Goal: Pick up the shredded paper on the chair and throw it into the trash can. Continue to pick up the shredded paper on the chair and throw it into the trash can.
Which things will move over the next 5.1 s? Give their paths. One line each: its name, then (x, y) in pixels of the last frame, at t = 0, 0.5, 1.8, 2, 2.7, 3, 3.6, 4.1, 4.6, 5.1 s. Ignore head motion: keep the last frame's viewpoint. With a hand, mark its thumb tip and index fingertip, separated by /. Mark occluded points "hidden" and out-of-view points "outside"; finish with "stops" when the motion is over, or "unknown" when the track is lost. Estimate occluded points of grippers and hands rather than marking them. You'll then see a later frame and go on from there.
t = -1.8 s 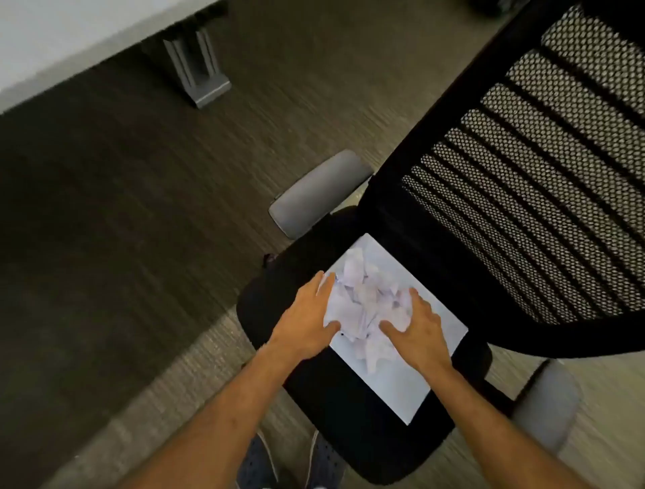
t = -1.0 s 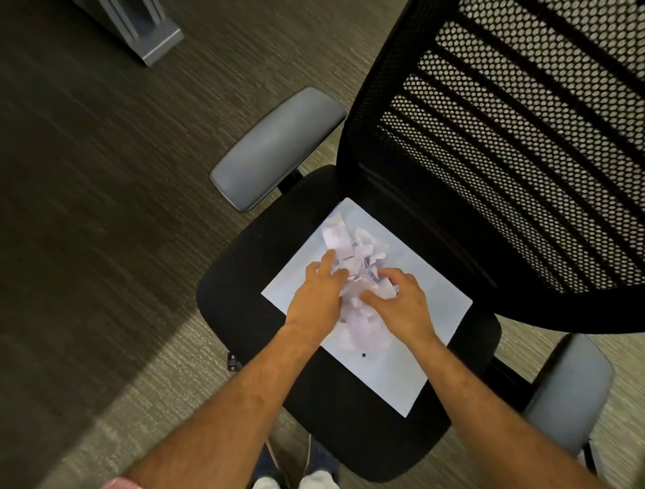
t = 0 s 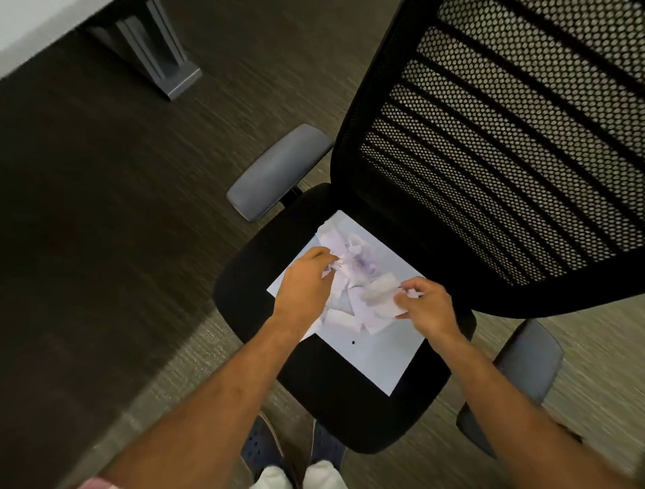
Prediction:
small bunch of crumpled paper scraps: (332, 269) (305, 297) outside outside outside hidden hidden hidden hidden hidden
bunch of flat white paper scraps: (379, 299) (349, 307) outside outside outside stops
small bunch of white paper scraps: hidden hidden hidden hidden hidden hidden (328, 325) (328, 325) (328, 325) (350, 302)
bunch of jagged white paper scraps: hidden hidden hidden hidden hidden hidden (340, 273) (340, 273) (346, 271) (388, 282)
left hand: (329, 269)/(332, 256) (303, 292)/(307, 280) outside outside outside outside (154, 356)/(137, 323) (298, 326)/(287, 288) (313, 315)/(322, 285) (339, 317)/(353, 293)
right hand: (398, 297)/(399, 291) (367, 306)/(370, 285) outside outside outside outside (244, 327)/(250, 299) (347, 289)/(367, 259) (342, 281)/(356, 253) (391, 287)/(397, 272)

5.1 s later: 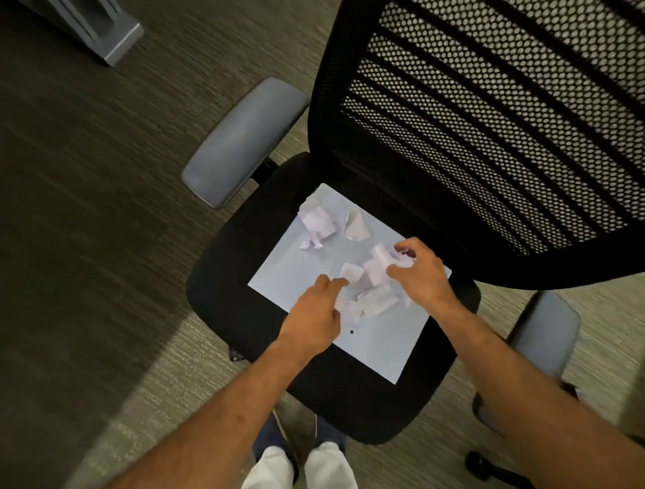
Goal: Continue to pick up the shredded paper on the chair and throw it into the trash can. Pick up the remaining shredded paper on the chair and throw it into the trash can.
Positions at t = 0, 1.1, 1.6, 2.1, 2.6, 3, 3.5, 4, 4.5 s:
small bunch of white paper scraps: (348, 297) (318, 276) (51, 386) outside outside outside hidden hidden hidden
bunch of jagged white paper scraps: (386, 263) (372, 277) (146, 320) outside outside outside hidden hidden hidden
left hand: (334, 308)/(347, 279) (325, 276)/(324, 265) (105, 359)/(102, 357) outside outside outside (52, 478)/(54, 460) (264, 301)/(260, 274) (323, 253)/(336, 207)
right hand: (389, 268)/(395, 250) (376, 283)/(385, 267) (161, 312)/(160, 289) outside outside outside (135, 425)/(138, 393) (365, 276)/(367, 259) (342, 239)/(353, 209)

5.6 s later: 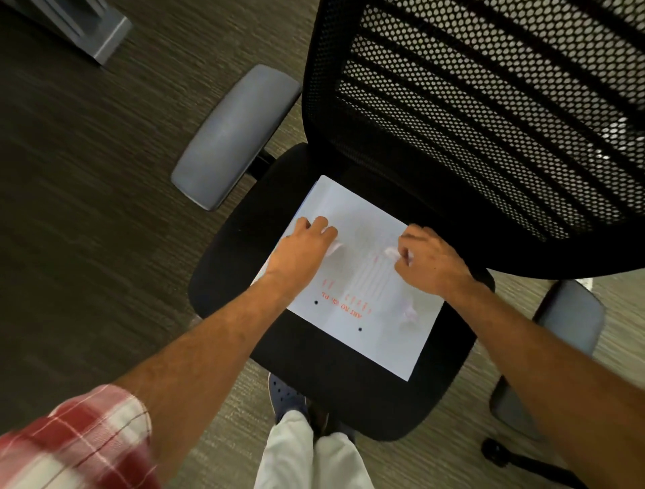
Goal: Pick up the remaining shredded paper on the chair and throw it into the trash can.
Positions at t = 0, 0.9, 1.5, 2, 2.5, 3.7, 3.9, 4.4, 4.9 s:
folded white paper scrap: (332, 246) (338, 240) (335, 281) (334, 279) (344, 274) (210, 360) (134, 440) outside outside
small wad of white paper scraps: (396, 255) (394, 295) (385, 267) (396, 275) (392, 272) (292, 329) (186, 411) outside outside
left hand: (314, 258)/(328, 229) (320, 241)/(328, 234) (326, 292)/(320, 271) (341, 305)/(323, 264) (319, 292)/(327, 265) (209, 359)/(221, 342) (149, 442)/(157, 426) outside outside
right hand: (401, 259)/(407, 259) (399, 297)/(395, 284) (386, 272)/(384, 257) (395, 280)/(396, 266) (388, 279)/(392, 264) (294, 324)/(295, 305) (207, 387)/(203, 366) outside outside

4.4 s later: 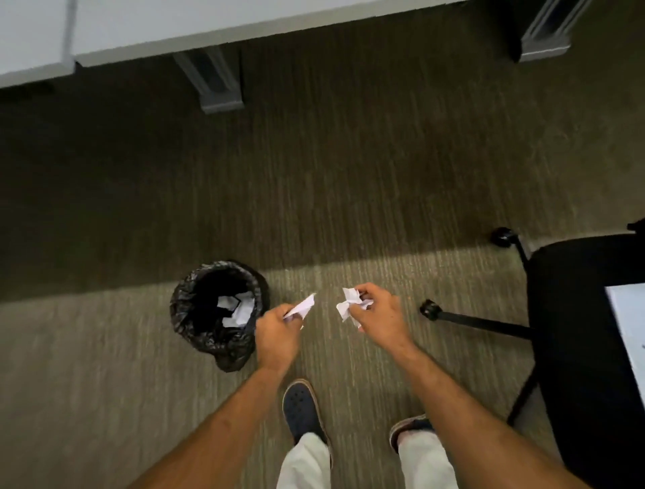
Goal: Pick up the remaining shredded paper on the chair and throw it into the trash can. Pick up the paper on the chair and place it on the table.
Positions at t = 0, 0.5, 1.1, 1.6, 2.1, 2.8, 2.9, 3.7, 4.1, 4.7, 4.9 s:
white paper sheet with red print: (631, 328) (631, 328) (631, 328) (631, 328) outside (630, 375) (613, 360) outside outside outside outside
folded white paper scrap: (300, 308) (191, 310) (225, 311) hidden hidden hidden hidden hidden hidden hidden hidden
small wad of white paper scraps: (352, 305) (228, 312) (234, 308) hidden hidden hidden hidden hidden hidden hidden hidden
left hand: (296, 318)/(298, 321) (205, 314)/(204, 317) (281, 297)/(271, 289) (560, 303)/(546, 283) outside/(619, 328) (604, 349)/(609, 342) (592, 328)/(602, 323) outside outside outside outside
right hand: (350, 310)/(351, 299) (226, 319)/(238, 308) (319, 301)/(329, 285) (641, 353)/outside outside outside outside outside outside outside outside

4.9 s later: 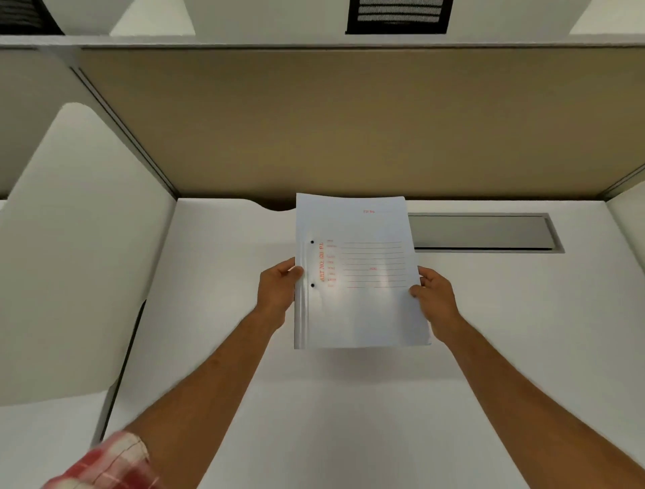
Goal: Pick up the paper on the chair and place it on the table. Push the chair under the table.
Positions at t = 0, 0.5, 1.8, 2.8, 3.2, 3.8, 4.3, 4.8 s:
white paper sheet with red print: (357, 269) (346, 259) stops
left hand: (301, 272)/(306, 261) (303, 262)/(302, 254) outside unknown
right hand: (413, 294)/(409, 271) (386, 273)/(384, 258) outside unknown

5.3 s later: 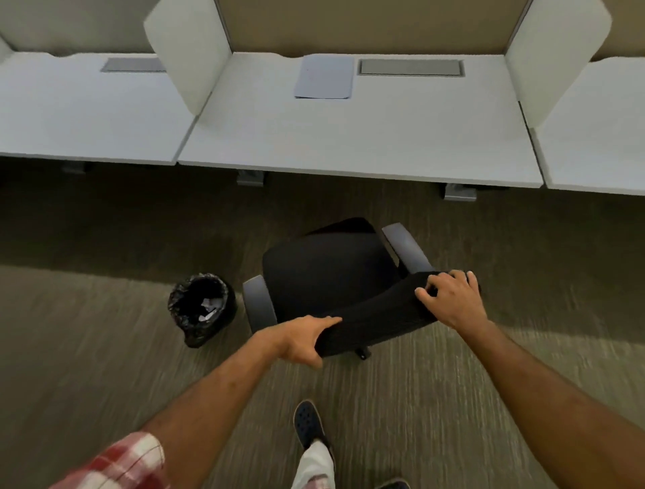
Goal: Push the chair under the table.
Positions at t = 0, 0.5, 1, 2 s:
black mesh office chair: (348, 292) (327, 252) (332, 216) (340, 194)
left hand: (321, 366)/(341, 317) (269, 276)/(284, 251) (272, 207)/(287, 191) (284, 156)/(299, 146)
right hand: (418, 290)/(428, 299) (374, 244)/(382, 256) (367, 188)/(372, 198) (366, 139)/(371, 148)

